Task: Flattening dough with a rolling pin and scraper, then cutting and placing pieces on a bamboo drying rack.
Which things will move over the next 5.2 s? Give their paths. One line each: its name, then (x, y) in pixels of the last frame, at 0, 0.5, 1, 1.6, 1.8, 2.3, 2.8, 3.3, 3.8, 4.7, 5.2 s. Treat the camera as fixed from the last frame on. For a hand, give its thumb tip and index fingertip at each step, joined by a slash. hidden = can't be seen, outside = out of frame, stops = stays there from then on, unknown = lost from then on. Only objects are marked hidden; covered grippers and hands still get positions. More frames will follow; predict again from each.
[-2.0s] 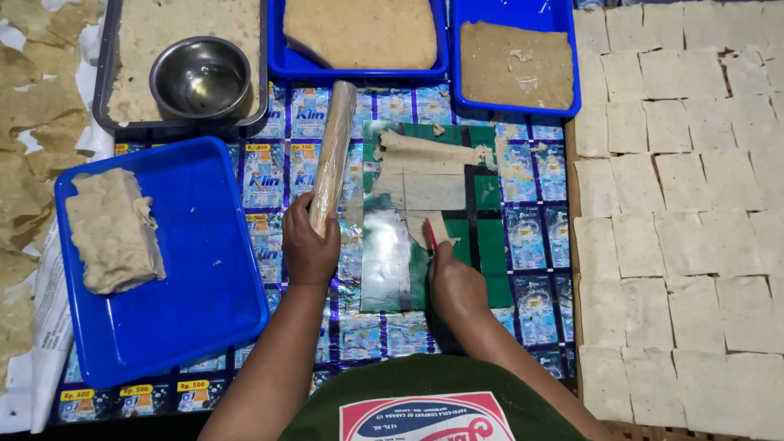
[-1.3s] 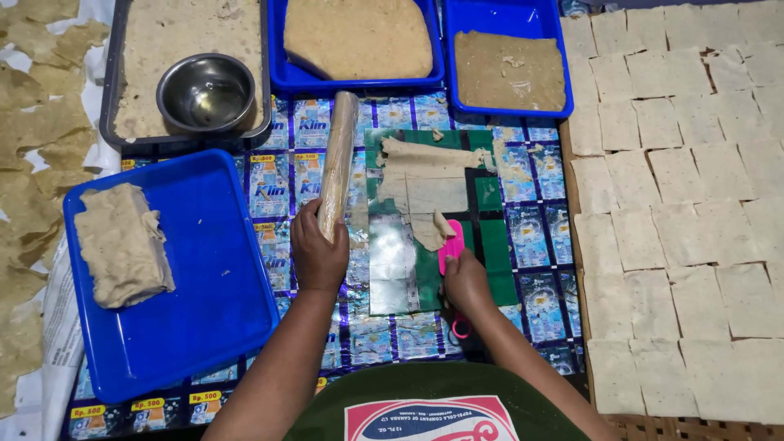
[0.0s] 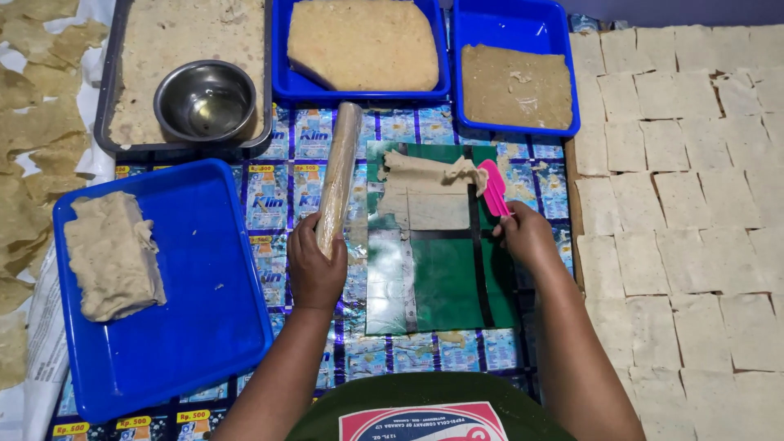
plastic-wrapped rolling pin: (338, 179) (339, 179) (342, 180) (339, 181) (339, 182) (346, 193) (346, 193) (346, 193) (346, 193) (346, 193) hidden
pink plastic scraper: (495, 196) (479, 175) (474, 174) (494, 222) (485, 227) (499, 228) (437, 221) (476, 239) (479, 265) stops
rectangular dough piece: (439, 211) (439, 211) (439, 211) (439, 211) (439, 211) (439, 211) (421, 224) (422, 210) (475, 254) outside outside
left hand: (337, 235)/(321, 214) (340, 237)/(323, 216) (341, 238)/(325, 218) (339, 240)/(321, 217) (345, 242)/(328, 221) (419, 230)/(420, 207) (401, 190)/(423, 201) (380, 178)/(411, 193) (444, 204)/(474, 232) outside outside
right hand: (502, 222)/(497, 211) (496, 200)/(492, 192) (495, 206)/(491, 180) (498, 250)/(501, 252) (487, 251)/(490, 256) (493, 252)/(491, 265) (457, 260)/(457, 247) (474, 283)/(493, 263) (523, 275)/(489, 273) outside outside

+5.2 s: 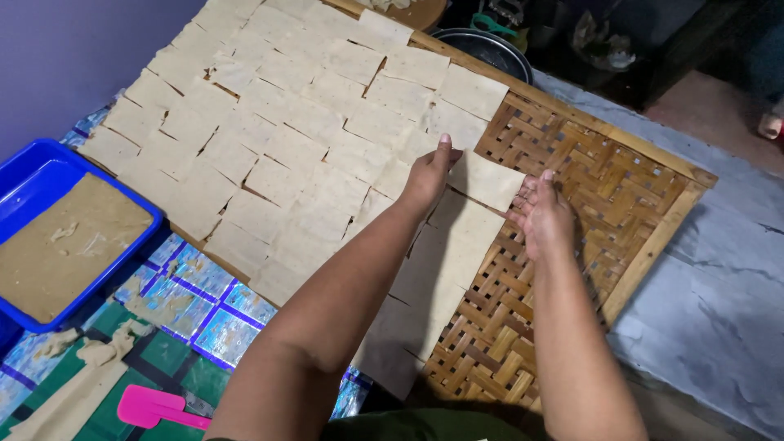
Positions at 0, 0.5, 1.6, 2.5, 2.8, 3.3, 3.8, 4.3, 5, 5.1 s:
plastic-wrapped rolling pin: hidden hidden outside outside outside outside outside outside outside (60, 426)
pink plastic scraper: (162, 408) (162, 408) (174, 374) (106, 319) (78, 355) (98, 372) (82, 405) (103, 349) outside (164, 440)
large dough sheet: (74, 398) (74, 398) (74, 398) (74, 398) (74, 391) (38, 412) (76, 376) (50, 410) (62, 391) (62, 391)
left hand: (446, 136)/(459, 156) (450, 138)/(452, 157) outside outside outside outside outside outside outside outside
right hand: (557, 175)/(533, 184) (559, 178)/(533, 187) (190, 420)/(178, 392) (85, 324)/(97, 316) (52, 356)/(60, 351) (68, 372)/(63, 377) (66, 425)/(31, 423) (64, 372)/(83, 360) outside outside/(66, 431)

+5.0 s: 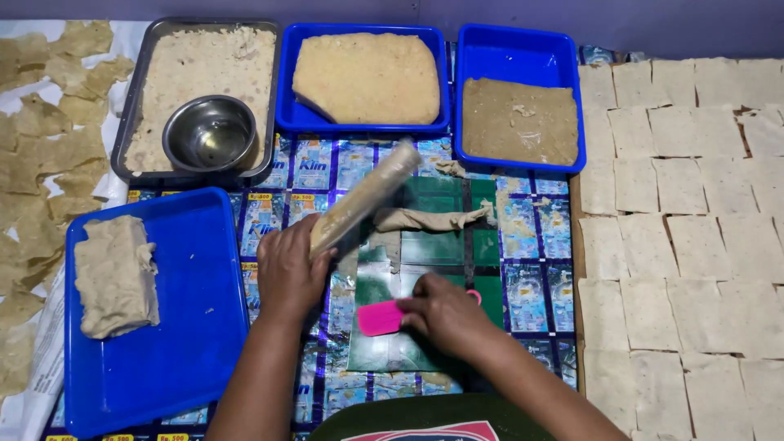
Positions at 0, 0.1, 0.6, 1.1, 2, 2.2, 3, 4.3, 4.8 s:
plastic-wrapped rolling pin: (358, 203) (385, 216) (421, 211) (427, 205) (427, 215) (427, 219) (423, 239) (416, 237) (419, 197)
pink plastic scraper: (394, 315) (414, 295) stops
left hand: (336, 253)/(317, 217) (348, 253)/(343, 216) (392, 184)/(374, 196) (386, 169)/(380, 186) (382, 168)/(372, 143) (381, 179)/(375, 154) (383, 197)/(373, 170) (387, 220)/(376, 199) (384, 149)/(374, 128)
right hand: (404, 319)/(404, 309) (437, 256)/(445, 260) (459, 188)/(468, 195) (468, 183)/(477, 191) (466, 181)/(462, 146) (466, 189)/(461, 157) (453, 201)/(454, 173) (438, 234)/(467, 202) (445, 164)/(456, 137)

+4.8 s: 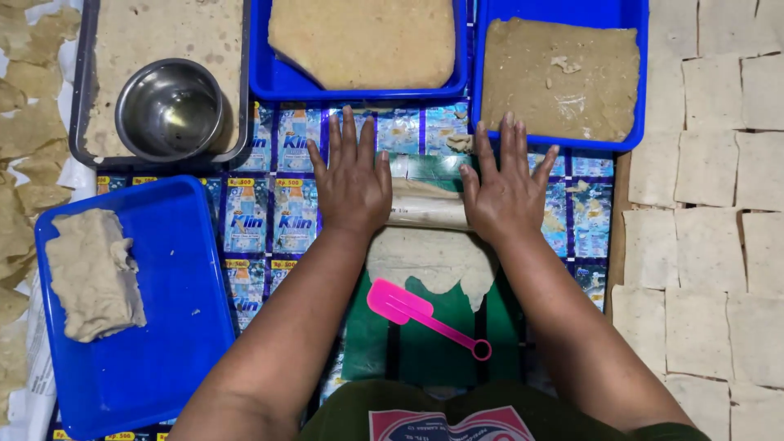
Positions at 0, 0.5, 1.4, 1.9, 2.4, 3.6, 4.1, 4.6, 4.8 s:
plastic-wrapped rolling pin: (429, 211) (425, 215) (425, 218) (422, 207) (438, 277) (302, 236) (305, 232) stops
pink plastic scraper: (420, 315) (420, 315) (420, 315) (420, 315) (404, 323) (490, 321) (491, 266) (543, 230) (562, 264)
left hand: (383, 152)/(370, 120) (380, 166)/(368, 132) (380, 175)/(369, 142) (381, 174)/(371, 137) (384, 284)/(371, 261) (310, 297)/(284, 276) stops
right hand: (463, 167)/(479, 127) (459, 177)/(475, 134) (453, 178)/(470, 134) (453, 182)/(471, 134) (405, 358)/(410, 328) (485, 371)/(496, 361) (483, 308)/(499, 292) (556, 272)/(558, 257) (580, 284)/(586, 283)

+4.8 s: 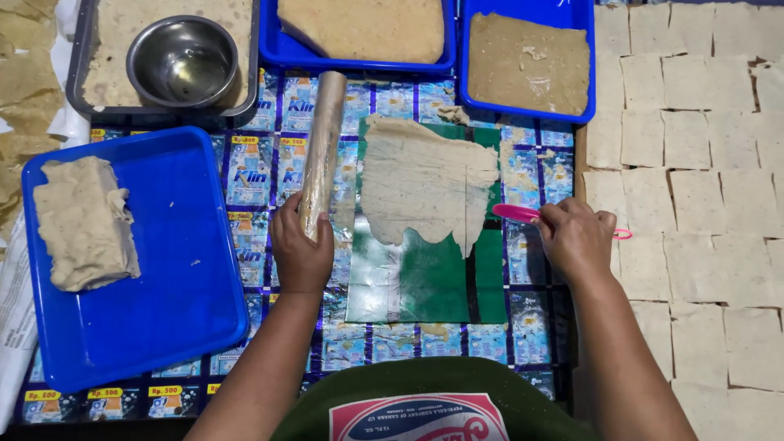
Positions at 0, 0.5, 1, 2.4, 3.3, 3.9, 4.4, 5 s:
pink plastic scraper: (524, 216) (492, 213) (408, 214) (402, 166) (525, 179) (478, 174) (414, 165) (488, 242)
right hand: (540, 221)/(544, 222) (513, 218)/(515, 219) (426, 216)/(428, 214) (404, 180)/(417, 177) (545, 190)/(542, 190) (497, 179)/(499, 181) (435, 178)/(429, 174) (499, 264)/(488, 243)

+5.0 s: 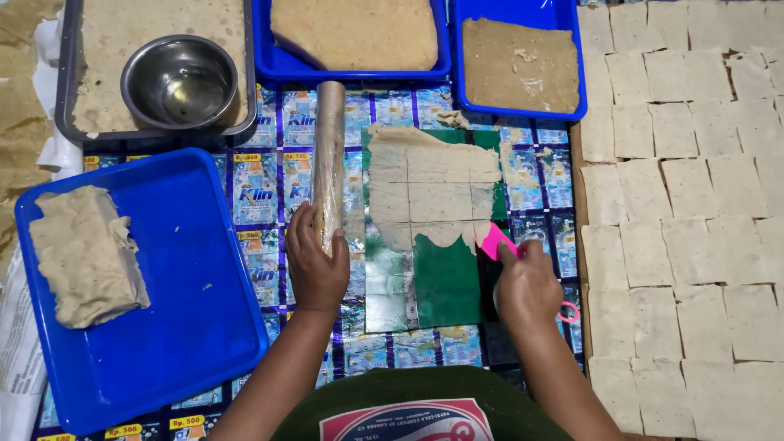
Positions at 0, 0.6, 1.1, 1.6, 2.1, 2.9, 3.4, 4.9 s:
pink plastic scraper: (501, 246) (499, 160) (500, 215) (430, 268) (425, 255) (387, 251) (495, 224) (467, 233)
rectangular dough piece: (441, 202) (441, 202) (441, 202) (441, 202) (441, 202) (441, 202) (441, 202) (421, 198)
left hand: (337, 233)/(316, 207) (335, 235)/(316, 209) (333, 236)/(312, 212) (336, 241)/(317, 215) (336, 242)/(315, 217) (335, 242)/(315, 217) (336, 243)/(315, 219) (409, 163)/(418, 189)
right hand: (510, 267)/(498, 247) (517, 158)/(519, 166) (502, 234)/(507, 241) (440, 296)/(446, 288) (439, 289)/(438, 272) (404, 290)/(401, 267) (487, 238)/(493, 243) (462, 266)/(477, 254)

